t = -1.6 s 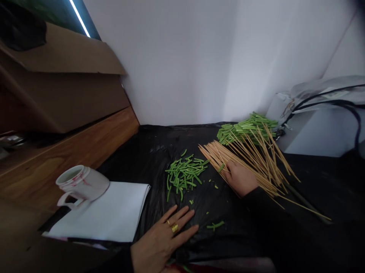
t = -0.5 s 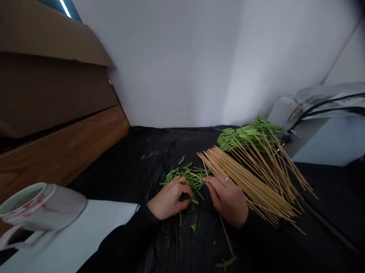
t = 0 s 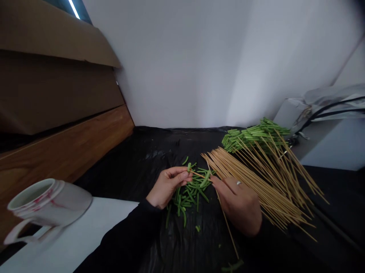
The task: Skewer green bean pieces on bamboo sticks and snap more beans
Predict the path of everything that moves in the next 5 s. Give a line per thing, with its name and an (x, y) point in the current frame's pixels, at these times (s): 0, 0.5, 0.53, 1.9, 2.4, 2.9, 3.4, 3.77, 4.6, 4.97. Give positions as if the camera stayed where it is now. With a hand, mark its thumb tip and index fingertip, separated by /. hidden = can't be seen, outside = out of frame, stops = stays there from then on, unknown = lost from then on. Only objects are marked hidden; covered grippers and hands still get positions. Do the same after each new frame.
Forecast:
bamboo skewer with bean pieces: (249, 203) (251, 201) (251, 202) (255, 205) (254, 209) (254, 210) (252, 212) (250, 213) (248, 207) (253, 203)
green bean piece: (189, 170) (189, 171) (189, 171) (190, 174) (190, 176) (192, 179) (194, 181) (195, 182) (201, 183) (208, 177)
left hand: (190, 174)/(190, 170) (190, 173)/(191, 171) (190, 174)/(191, 171) (191, 177)/(189, 174) (192, 179)/(190, 176) (194, 182)/(192, 179) (195, 183)/(193, 181) (197, 183)/(194, 183) (198, 183)/(198, 180) (187, 172)/(187, 170)
right hand: (216, 187)/(210, 178) (216, 188)/(209, 180) (216, 188)/(209, 180) (217, 190)/(209, 183) (215, 191)/(209, 189) (215, 192)/(211, 196) (212, 193)/(210, 200) (212, 194)/(210, 201) (213, 190)/(211, 194) (219, 184)/(216, 186)

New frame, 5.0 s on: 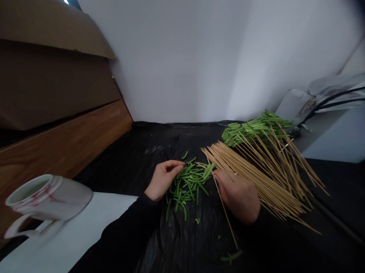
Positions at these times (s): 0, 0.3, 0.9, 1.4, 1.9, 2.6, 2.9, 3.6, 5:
green bean piece: hidden hidden hidden (183, 164) (187, 165) (190, 176) hidden hidden hidden
left hand: (186, 166)/(186, 165) (183, 170)/(187, 169) (183, 173)/(185, 173) (186, 168)/(185, 161) (189, 168)/(190, 165) (193, 178)/(197, 174) (196, 185)/(207, 184) (189, 171)/(193, 165) (191, 169)/(192, 167)

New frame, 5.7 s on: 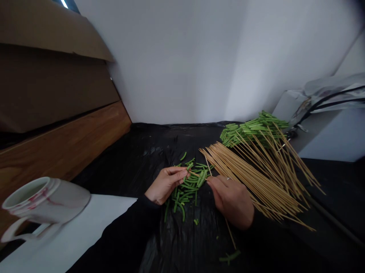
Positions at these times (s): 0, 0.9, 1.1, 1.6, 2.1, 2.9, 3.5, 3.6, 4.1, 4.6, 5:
green bean piece: (188, 171) (188, 174) (189, 175) (194, 182) (196, 180) (202, 175) (202, 174) (202, 174) (199, 177) hidden hidden
green bean piece: hidden hidden hidden hidden hidden hidden (177, 187) (178, 181) (183, 166) (184, 169) (185, 169)
left hand: (190, 173)/(190, 171) (190, 175)/(191, 174) (192, 176)/(192, 175) (197, 181)/(195, 179) (195, 176)/(193, 175) (174, 170)/(175, 169) (181, 187)/(175, 189) (180, 182)/(177, 185) (185, 170)/(185, 170) stops

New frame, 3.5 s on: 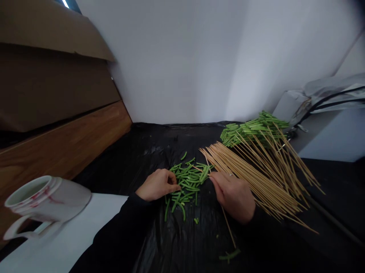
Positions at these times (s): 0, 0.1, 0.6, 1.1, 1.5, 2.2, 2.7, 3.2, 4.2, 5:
bamboo skewer with bean pieces: (250, 196) (250, 196) (244, 196) (243, 196) (243, 197) (242, 197) (246, 200) (244, 200) (240, 205) (240, 200)
green bean piece: (177, 187) (179, 180) (183, 166) (184, 168) (185, 169) (185, 170) (186, 171) (188, 173) (191, 179) (195, 179)
left hand: (181, 187)/(175, 188) (181, 181)/(177, 184) (185, 170)/(186, 170) (185, 171)/(184, 167) (187, 172)/(184, 169) (187, 171)/(186, 170) (189, 173)/(186, 173) (190, 175)/(187, 174) (194, 179)/(193, 179) (193, 171)/(197, 176)
right hand: (215, 179)/(211, 181) (215, 179)/(211, 180) (213, 183)/(206, 182) (211, 183)/(205, 181) (210, 183)/(205, 183) (210, 183)/(206, 184) (210, 185)/(206, 188) (209, 186)/(208, 193) (207, 187)/(207, 195) (208, 184)/(207, 191)

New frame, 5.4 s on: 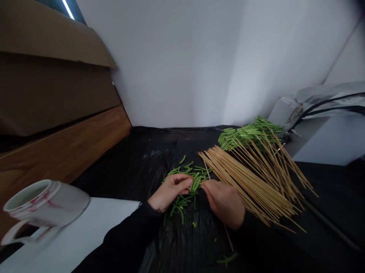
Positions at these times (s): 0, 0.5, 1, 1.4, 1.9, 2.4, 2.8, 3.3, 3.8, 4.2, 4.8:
bamboo skewer with bean pieces: (236, 202) (236, 202) (247, 197) (252, 198) (252, 199) (248, 194) (253, 200) stops
small pile of green bean pieces: (185, 193) (185, 193) (185, 193) (185, 193) (185, 193) (187, 189) (187, 192) (172, 193) (159, 187) (153, 184) (146, 173)
green bean piece: (193, 184) (194, 185) (203, 174) (204, 173) hidden hidden hidden hidden hidden hidden hidden
left hand: (194, 181)/(195, 181) (196, 183)/(194, 182) (179, 168)/(178, 168) (178, 161)/(179, 162) (191, 168)/(193, 162) (208, 178)/(207, 172) (209, 185)/(210, 174) (179, 177)/(175, 178) (158, 171)/(157, 165) (187, 217)/(193, 199) (144, 173)/(146, 168)
right hand: (205, 187)/(204, 192) (204, 189)/(203, 195) (212, 181)/(211, 186) (214, 179)/(214, 186) (219, 171)/(217, 174) (213, 182)/(215, 173) (224, 181)/(221, 174) stops

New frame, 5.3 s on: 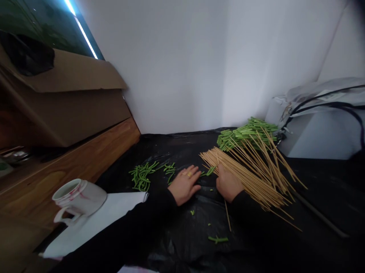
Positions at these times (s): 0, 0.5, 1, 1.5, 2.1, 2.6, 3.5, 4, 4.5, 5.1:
bamboo skewer with bean pieces: (247, 194) (253, 198) (253, 198) (254, 199) (253, 198) (255, 198) (250, 193) (241, 187) (235, 191) (235, 191)
small pile of green bean pieces: (147, 174) (148, 172) (146, 172) (144, 173) (139, 170) (136, 175) stops
left hand: (199, 186)/(200, 173) (170, 177)/(171, 168) (175, 182)/(177, 167) (147, 172)/(149, 164) (161, 173)/(162, 163) (144, 169)/(142, 162) (190, 169)/(190, 166) (205, 179)/(205, 175) (205, 178)/(205, 179) (200, 173)/(201, 174)
right hand: (221, 176)/(219, 171) (221, 177)/(218, 170) (221, 178)/(218, 172) (221, 178)/(218, 173) (220, 178)/(217, 173) (220, 178)/(218, 173) (219, 170)/(217, 159) (209, 177)/(205, 161) (207, 179)/(205, 172) (206, 178)/(208, 185)

